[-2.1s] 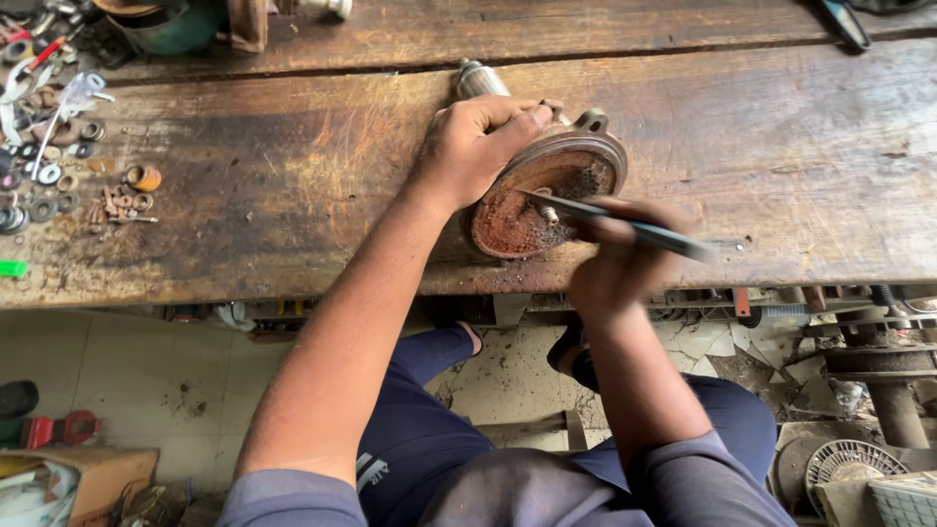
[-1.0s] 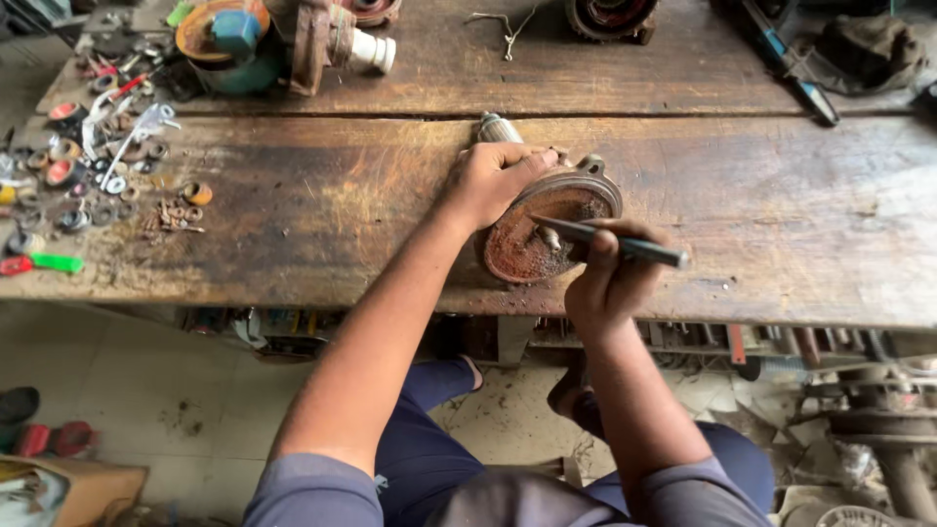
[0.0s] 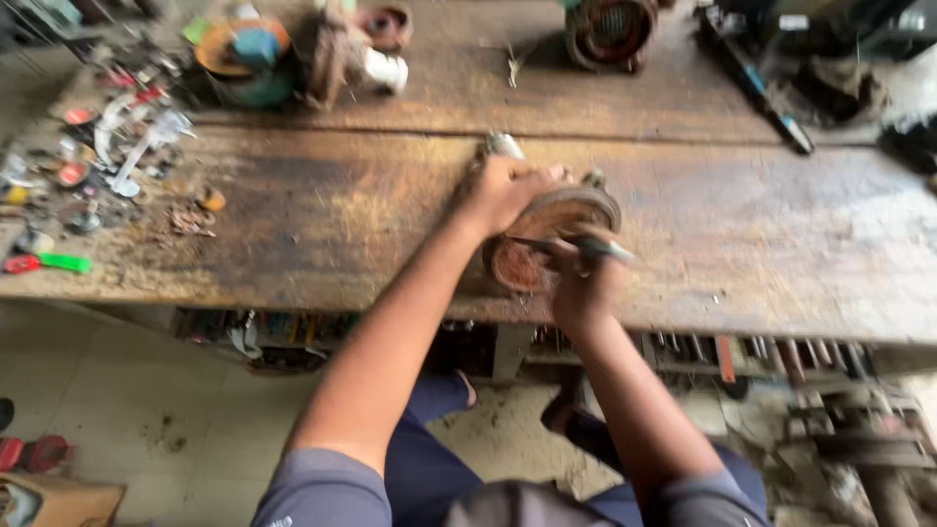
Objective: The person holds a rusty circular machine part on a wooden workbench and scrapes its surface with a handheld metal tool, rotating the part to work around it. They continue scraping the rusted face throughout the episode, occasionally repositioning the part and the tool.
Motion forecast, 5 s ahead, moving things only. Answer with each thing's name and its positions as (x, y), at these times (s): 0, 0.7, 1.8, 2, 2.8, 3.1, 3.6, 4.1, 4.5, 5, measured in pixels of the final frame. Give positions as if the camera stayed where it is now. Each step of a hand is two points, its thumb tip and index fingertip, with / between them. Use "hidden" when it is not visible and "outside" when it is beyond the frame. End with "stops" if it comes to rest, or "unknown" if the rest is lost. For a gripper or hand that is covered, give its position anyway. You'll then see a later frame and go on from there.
rusty round end plate with rotor shaft: (545, 228) (544, 221) (585, 262) (578, 263) (530, 255) (522, 253) stops
blue-handled metal chisel: (574, 246) (592, 231) (603, 346) (608, 347) (544, 293) (571, 318) (553, 305) (535, 299) (551, 287) (567, 286)
left hand: (556, 177)/(531, 204) (561, 167)/(534, 196) (633, 256)/(643, 243) (622, 255)/(631, 241) (558, 214)/(569, 215) (545, 217)/(555, 212) (546, 218)/(554, 218) (552, 216)/(561, 213) (542, 216)/(551, 216) (540, 220)/(549, 218)
right hand: (570, 251)/(587, 233) (584, 230)/(589, 220) (605, 347)/(602, 345) (603, 342)/(606, 342) (537, 288)/(546, 285) (558, 302)/(569, 292) (542, 299)/(548, 294) (518, 294)/(519, 300) (548, 285)/(553, 281) (545, 283)/(540, 280)

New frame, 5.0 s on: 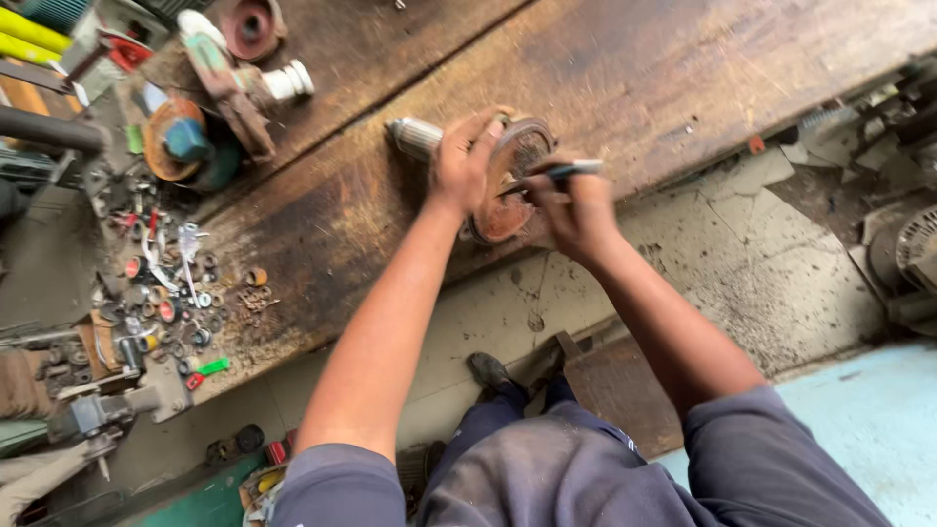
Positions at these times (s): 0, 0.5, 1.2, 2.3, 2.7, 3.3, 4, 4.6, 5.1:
blue-handled metal chisel: (549, 176) (536, 187) (530, 190) (541, 179) (545, 173) (545, 172) (542, 179) (536, 172) (572, 183)
left hand: (495, 129)/(504, 116) (501, 127)/(508, 114) (507, 121)/(508, 107) (511, 115)/(517, 100) (511, 117)/(515, 101) (513, 118)/(517, 104) (506, 118)/(504, 114) (507, 116)/(512, 111) (516, 112)/(519, 91)
right hand: (528, 185)/(524, 183) (532, 206)/(524, 184) (515, 203)/(513, 188) (522, 182)/(520, 172) (526, 180)/(528, 168) (527, 183)/(524, 169) (528, 184)/(526, 168) (527, 182)/(524, 168) (560, 180)/(547, 170)

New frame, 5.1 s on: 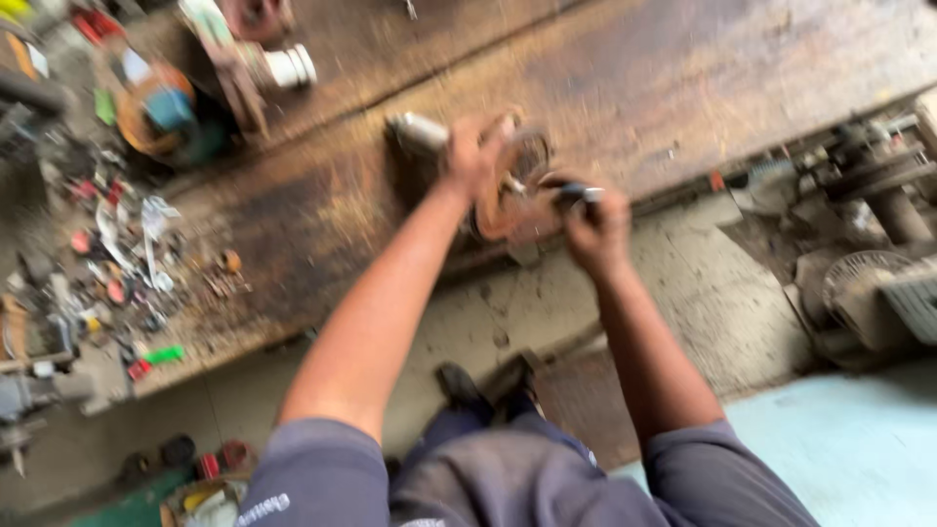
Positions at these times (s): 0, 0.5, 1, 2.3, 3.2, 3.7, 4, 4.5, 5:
rusty round end plate with rotor shaft: (495, 170) (494, 163) (498, 169) (511, 175) (513, 175) (518, 174) stops
blue-handled metal chisel: (564, 195) (616, 269) (567, 249) (545, 256) (553, 233) (550, 227) (565, 221) (598, 237) (548, 227)
left hand: (513, 125)/(516, 107) (506, 129)/(493, 104) (510, 155)/(499, 121) (521, 146)/(538, 123) (527, 144)/(543, 119) (541, 144)/(553, 117) (552, 144)/(561, 116) stops
right hand: (553, 191)/(542, 180) (616, 266)/(606, 262) (566, 247)/(558, 242) (522, 243)/(523, 238) (521, 222)/(527, 218) (547, 222)/(547, 216) (551, 216)/(552, 213) (566, 225)/(560, 220) (550, 226)/(553, 222)

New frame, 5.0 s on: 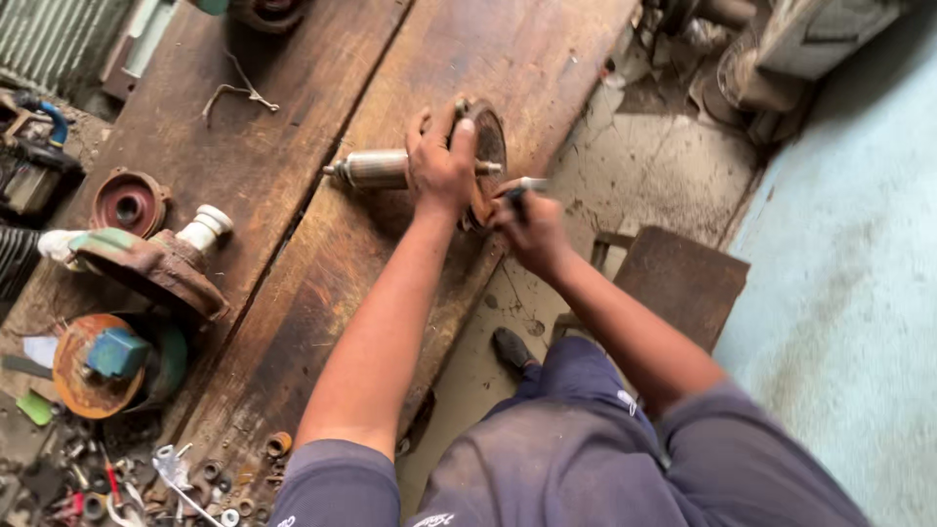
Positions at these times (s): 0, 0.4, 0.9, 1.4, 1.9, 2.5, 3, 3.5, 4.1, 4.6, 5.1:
rusty round end plate with rotor shaft: (460, 167) (457, 166) (453, 166) (448, 169) (435, 187) stops
blue-handled metal chisel: (515, 192) (527, 195) (510, 183) (540, 181) (528, 179) (503, 199) (525, 186) (522, 173) (504, 189) (510, 176) (480, 200)
left hand: (468, 124)/(456, 98) (463, 125)/(453, 100) (456, 122)/(446, 97) (446, 124)/(440, 105) (420, 137)/(405, 133) (413, 133)/(402, 132) (410, 133)/(393, 126) (414, 143)/(403, 139) (423, 160)/(404, 149) (422, 145)/(406, 140) (420, 147)/(406, 139)
right hand: (517, 189)/(516, 186) (514, 189)/(515, 184) (505, 180)/(504, 177) (536, 180)/(530, 178) (514, 185)/(506, 181) (502, 197)/(499, 190) (506, 201)/(496, 200) (501, 181)/(494, 177) (484, 209)/(479, 202) (483, 200)/(477, 194) (487, 207)/(478, 198)

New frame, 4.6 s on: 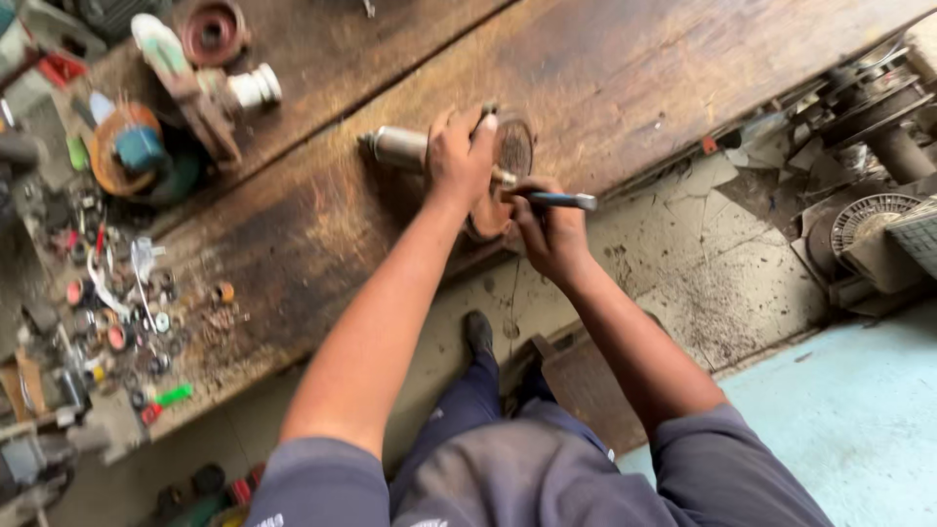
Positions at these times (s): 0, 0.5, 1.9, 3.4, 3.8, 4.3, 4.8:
rusty round end plate with rotor shaft: (480, 168) (479, 167) (483, 151) (503, 153) stops
blue-handled metal chisel: (548, 198) (510, 202) (584, 237) (531, 206) (527, 212) (538, 213) (542, 231)
left hand: (492, 122)/(484, 107) (490, 122)/(485, 107) (507, 84)/(499, 99) (553, 101)/(554, 78) (554, 99)/(558, 76) (556, 107)/(559, 83) (560, 98)/(564, 76)
right hand: (510, 203)/(509, 196) (512, 212)/(509, 199) (589, 231)/(580, 228) (532, 204)/(538, 200) (524, 207)/(530, 193) (520, 207)/(528, 198) (528, 205)/(535, 198)

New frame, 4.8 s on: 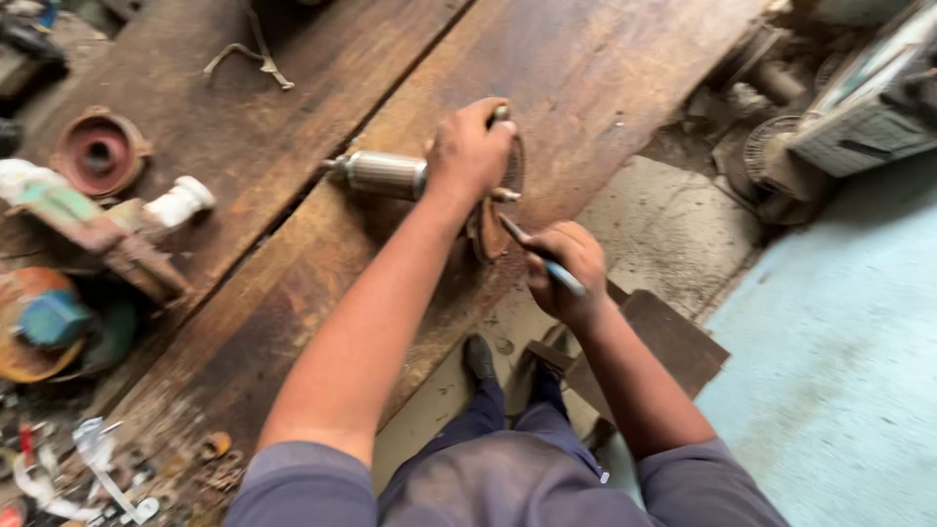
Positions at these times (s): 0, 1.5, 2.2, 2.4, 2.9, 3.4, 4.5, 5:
blue-handled metal chisel: (542, 256) (551, 261) (524, 268) (527, 278) (526, 259) (560, 254) (572, 262) (529, 257)
left hand: (508, 122)/(502, 99) (507, 119)/(500, 99) (498, 120)/(494, 99) (497, 119)/(494, 99) (496, 112)/(489, 85) stops
right hand: (519, 236)/(523, 227) (533, 237)/(533, 234) (533, 258)/(534, 249) (537, 261)/(535, 256) (528, 253)/(528, 250) (535, 251)/(530, 247) (536, 249)/(542, 246) (532, 250)/(532, 243)

